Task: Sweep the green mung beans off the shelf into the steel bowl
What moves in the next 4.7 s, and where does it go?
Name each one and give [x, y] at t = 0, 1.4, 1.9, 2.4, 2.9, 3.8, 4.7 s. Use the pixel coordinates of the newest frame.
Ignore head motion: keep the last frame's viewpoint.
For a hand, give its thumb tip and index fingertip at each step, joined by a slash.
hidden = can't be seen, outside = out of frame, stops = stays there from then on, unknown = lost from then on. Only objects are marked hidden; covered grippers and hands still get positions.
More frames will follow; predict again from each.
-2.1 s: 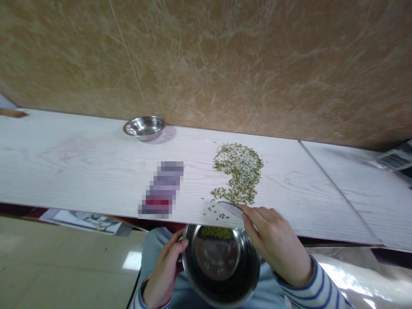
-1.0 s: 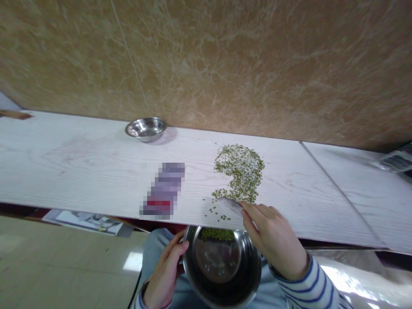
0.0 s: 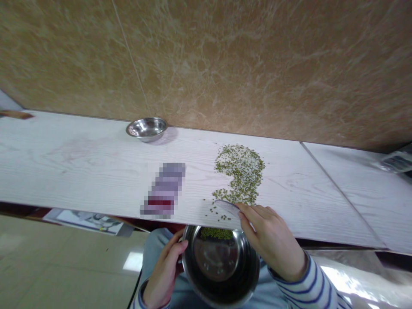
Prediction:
small clear plastic scraper: [227, 207] [212, 205] [218, 220] [225, 212] [212, 223] [236, 205] [237, 195]
right hand: [244, 213]/[235, 206] [227, 206]/[219, 203] [236, 219]/[226, 217] [238, 223]/[230, 214] [230, 231]/[220, 226] [252, 214]/[244, 207] [252, 203]/[244, 197]

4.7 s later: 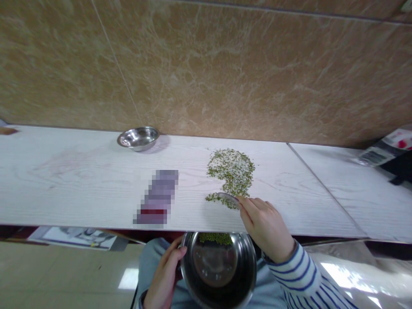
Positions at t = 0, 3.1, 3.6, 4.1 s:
small clear plastic scraper: [229, 198] [216, 210] stops
right hand: [243, 205]/[236, 200] [231, 219]/[223, 212] [233, 221]/[225, 212] [231, 217]/[223, 211]

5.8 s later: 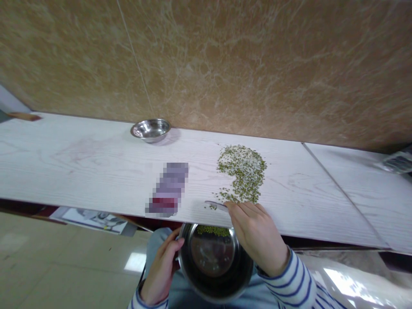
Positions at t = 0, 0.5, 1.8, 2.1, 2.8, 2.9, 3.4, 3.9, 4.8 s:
large steel bowl: [216, 260] [216, 260] [220, 261] [223, 262] [231, 263] [232, 263] [235, 264] stops
small clear plastic scraper: [217, 205] [210, 218] [225, 195] [236, 192] [245, 189] [246, 189] [237, 200] [243, 206] [254, 217]
right hand: [232, 212]/[224, 206] [229, 224]/[219, 217] [239, 202]/[231, 196] [250, 197]/[243, 193] [258, 196]/[252, 190] [258, 195]/[252, 189] [253, 211]/[244, 202] [259, 217]/[249, 207] [273, 229]/[260, 219]

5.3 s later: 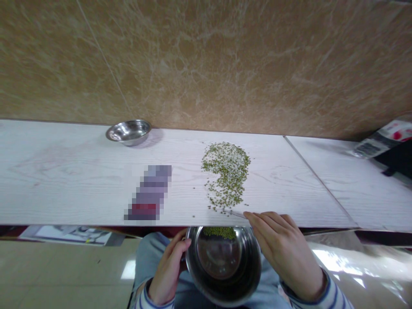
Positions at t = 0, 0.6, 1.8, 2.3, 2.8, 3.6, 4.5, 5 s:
large steel bowl: [223, 263] [223, 263] [219, 262] [218, 262] [219, 262] [219, 260] [210, 260] [217, 262]
small clear plastic scraper: [238, 214] [234, 211] [218, 208] [214, 212] [213, 218] [217, 213] [203, 224] [236, 205]
left hand: [189, 237]/[192, 229] [189, 237]/[193, 229] [184, 238]/[188, 229] [184, 238]/[188, 230] [186, 238]/[190, 230] [185, 238]/[189, 230] [176, 239]/[181, 229] [184, 237]/[188, 229]
right hand: [254, 223]/[243, 215] [253, 223]/[242, 214] [232, 216]/[224, 207] [230, 219]/[220, 212] [233, 224]/[223, 219] [233, 222]/[224, 214] [223, 226]/[212, 223] [251, 219]/[242, 210]

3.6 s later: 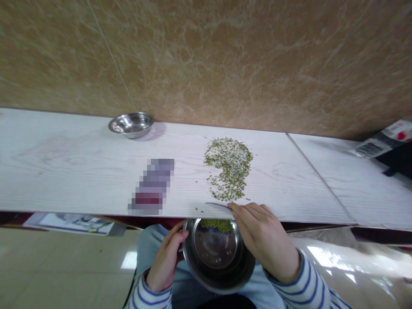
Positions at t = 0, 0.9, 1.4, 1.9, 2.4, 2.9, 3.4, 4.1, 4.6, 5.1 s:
large steel bowl: [219, 251] [210, 251] [218, 253] [211, 254] [216, 253] [220, 253] [224, 253] [228, 255] [216, 256] [225, 254]
small clear plastic scraper: [219, 206] [205, 216] [239, 199] [203, 181] [218, 185] [236, 180] [248, 178] [251, 183] [253, 191] [255, 193]
left hand: [186, 230]/[190, 222] [178, 230]/[183, 221] [186, 229]/[189, 221] [179, 230]/[184, 221] [183, 228]/[188, 222] [189, 227]/[192, 220] [194, 228]/[195, 221] [197, 228]/[198, 221] [185, 233]/[187, 225] [193, 233]/[194, 223]
right hand: [235, 215]/[226, 207] [224, 219]/[214, 215] [253, 213]/[244, 204] [206, 191]/[202, 187] [225, 192]/[221, 185] [246, 190]/[241, 183] [260, 184]/[254, 180] [268, 191]/[260, 186] [267, 198]/[260, 192] [271, 204]/[264, 196]

